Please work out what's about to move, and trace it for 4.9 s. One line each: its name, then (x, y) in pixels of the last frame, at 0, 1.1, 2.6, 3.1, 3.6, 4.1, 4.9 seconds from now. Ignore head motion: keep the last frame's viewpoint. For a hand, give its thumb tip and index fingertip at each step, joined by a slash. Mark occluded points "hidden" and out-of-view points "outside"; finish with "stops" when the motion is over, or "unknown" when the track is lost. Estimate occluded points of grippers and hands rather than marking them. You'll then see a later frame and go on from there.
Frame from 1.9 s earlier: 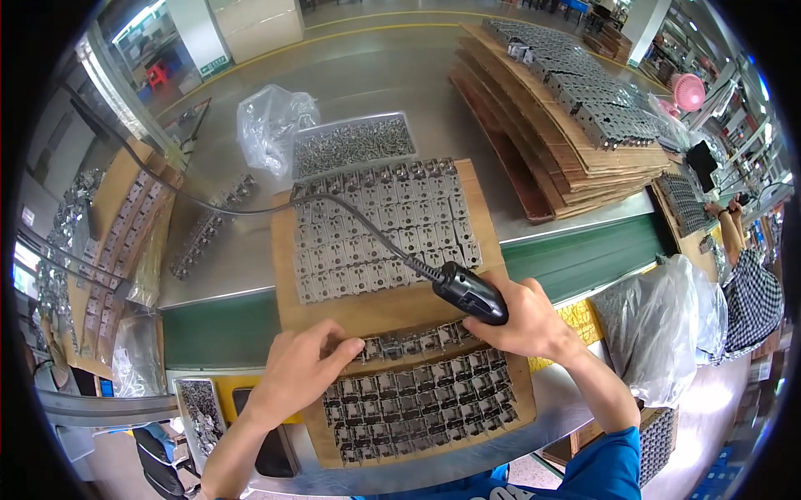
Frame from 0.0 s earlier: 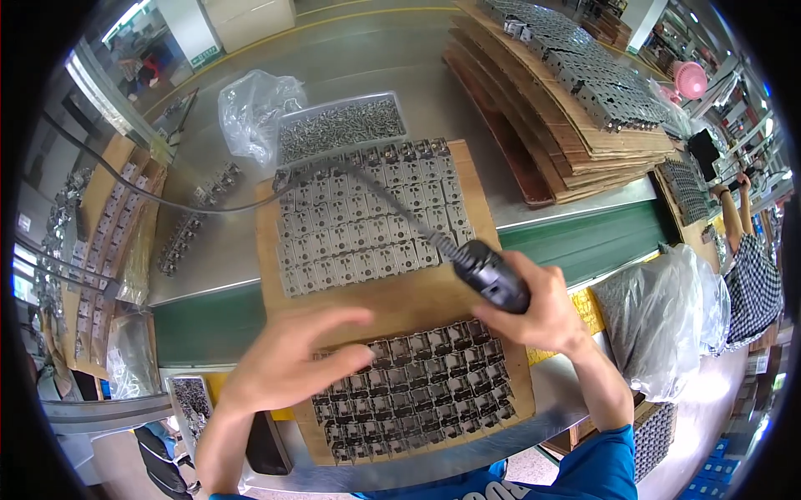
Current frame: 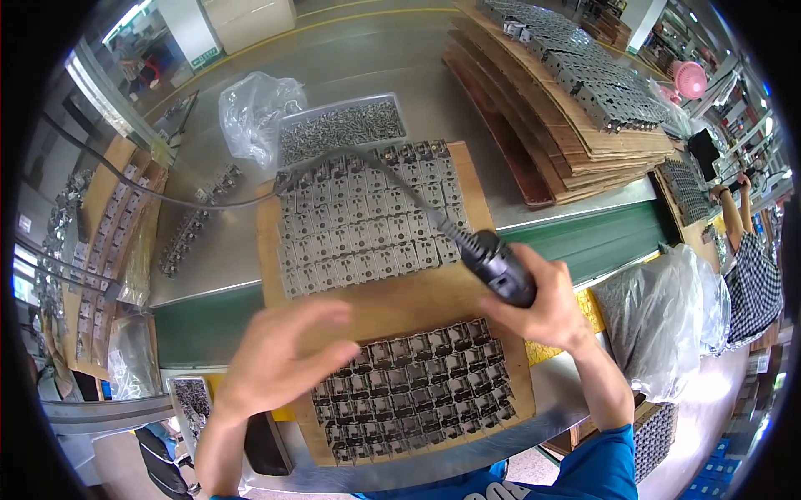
black corded electric screwdriver: (501, 269) (461, 253) (500, 195) (507, 250) (523, 237) (482, 217) (579, 194)
row of metal brackets: (372, 264) (365, 286) (360, 292) stops
left hand: (357, 361)/(356, 309) (322, 312)/(301, 278) (269, 301)/(262, 279) (290, 316)/(272, 288) (283, 273)/(249, 244) (298, 244)/(268, 207) (462, 271)/(459, 241)
right hand: (479, 306)/(493, 254) (456, 284)/(462, 213) (485, 226)/(510, 162) (481, 269)/(499, 224) (489, 256)/(505, 215) (455, 241)/(470, 199) (516, 192)/(598, 113)

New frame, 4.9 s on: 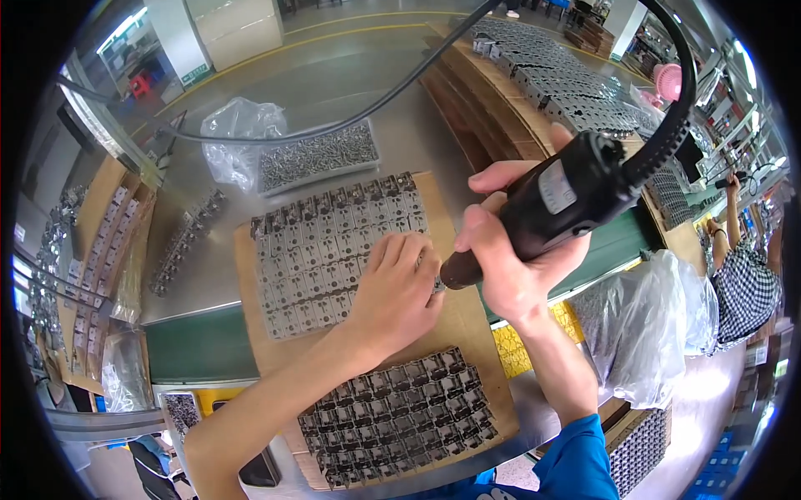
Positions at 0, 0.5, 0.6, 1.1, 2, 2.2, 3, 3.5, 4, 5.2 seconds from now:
black corded electric screwdriver: (541, 210) (517, 208) (517, 210) (510, 214) (516, 217) (516, 219) (528, 221) (512, 225) (498, 229) (489, 217)
left hand: (435, 288)/(431, 259) (435, 290)/(432, 254) (435, 288)/(433, 252) (433, 292)/(432, 250) (435, 288)/(435, 253) (433, 290)/(434, 253) (419, 298)/(417, 263) (414, 296)/(415, 261) (414, 299)/(419, 256) (419, 301)/(424, 255)
right hand: (475, 212)/(560, 127) (436, 223)/(489, 140) (438, 225)/(490, 143) (432, 228)/(484, 146) (435, 231)/(489, 145) (432, 234)/(489, 147) (441, 234)/(507, 142) (420, 244)/(488, 150) (409, 247)/(472, 150) (401, 243)/(451, 144)

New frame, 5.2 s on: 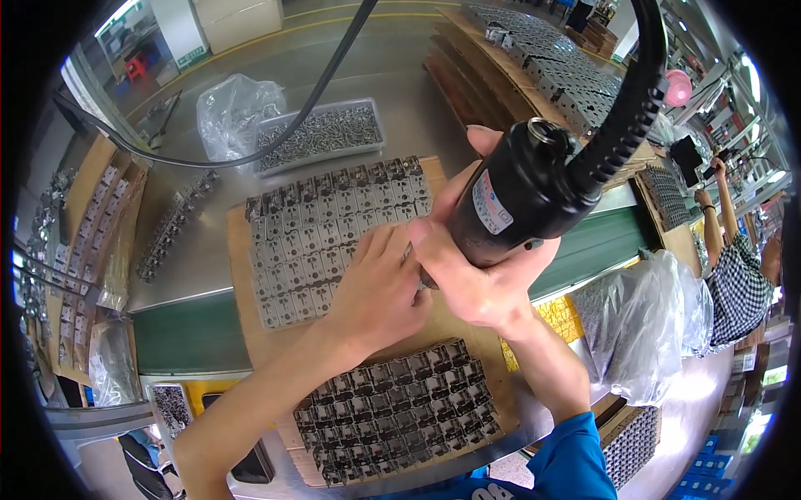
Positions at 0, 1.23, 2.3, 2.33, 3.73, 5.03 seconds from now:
black corded electric screwdriver: (508, 203) (532, 216) (470, 212) (472, 212) (469, 207) (452, 202)
left hand: (419, 290)/(425, 243) (421, 288)/(426, 246) (404, 294)/(406, 251) (404, 295)/(406, 252) (401, 299)/(407, 252) (387, 294)/(384, 255)
right hand: (414, 226)/(470, 125) (435, 228)/(508, 132) (380, 237)/(433, 127) (380, 237)/(432, 127) (373, 235)/(427, 128) (362, 236)/(413, 123)

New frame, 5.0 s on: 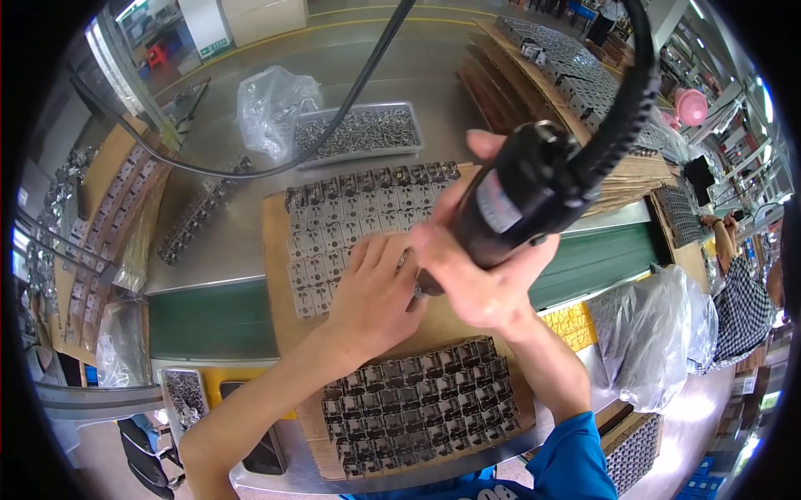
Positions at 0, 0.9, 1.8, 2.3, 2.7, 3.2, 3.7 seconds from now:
black corded electric screwdriver: (506, 204) (510, 215) (514, 208) (523, 206) (522, 217) (500, 219) (489, 218)
left hand: (418, 290)/(418, 252) (418, 295)/(418, 257) (423, 296)/(422, 258) (423, 292)/(422, 255) (424, 296)/(422, 259) (406, 294)/(404, 261) (407, 286)/(406, 266)

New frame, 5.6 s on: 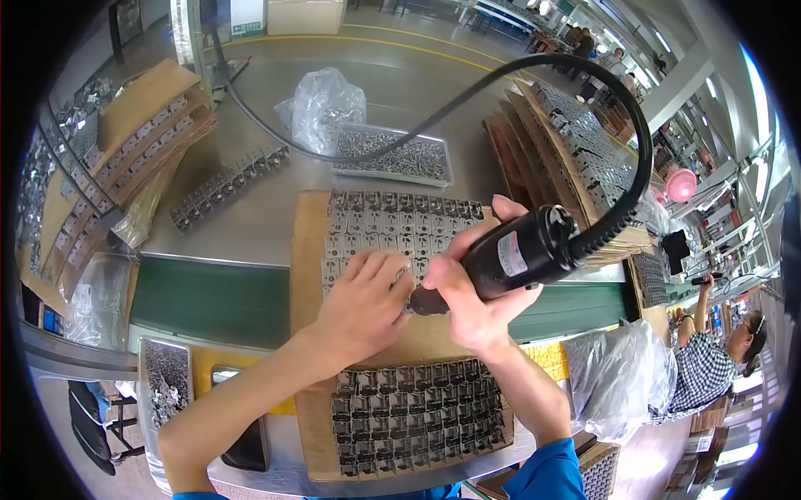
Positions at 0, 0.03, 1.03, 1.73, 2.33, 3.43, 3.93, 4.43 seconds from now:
black corded electric screwdriver: (507, 260) (508, 261) (493, 245) (510, 238) (464, 234) (463, 237) (442, 235) (421, 229)
left hand: (402, 312)/(405, 284) (402, 311)/(406, 283) (400, 313)/(408, 277) (390, 318)/(399, 278) (380, 314)/(391, 270) (384, 314)/(390, 270) (365, 313)/(373, 271) (356, 324)/(371, 282)
right hand: (441, 258)/(508, 192) (437, 260)/(505, 194) (422, 247)/(485, 182) (431, 244)/(495, 176) (387, 249)/(446, 171) (391, 250)/(438, 195) (369, 249)/(425, 170) (356, 257)/(410, 180)

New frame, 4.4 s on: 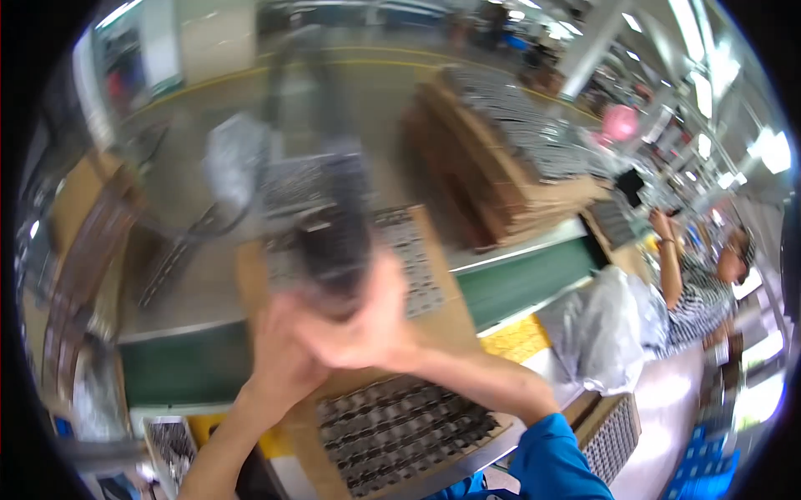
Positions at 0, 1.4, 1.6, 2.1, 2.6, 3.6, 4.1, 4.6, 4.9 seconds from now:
black corded electric screwdriver: (335, 256) (297, 229) (300, 225) (294, 224) (292, 226) (390, 228) (355, 259) stops
left hand: (324, 353)/(323, 312) (298, 335)/(291, 293) (297, 334)/(292, 293) (294, 333)/(288, 294) (295, 337)/(287, 295) (325, 339)/(317, 319) (333, 339)/(327, 297) stops
right hand: (287, 299)/(310, 215) (284, 261)/(308, 203) (289, 260)/(309, 200) (285, 265)/(303, 198) (280, 266)/(303, 206) (318, 256)/(360, 169) (295, 291)/(312, 204) stops

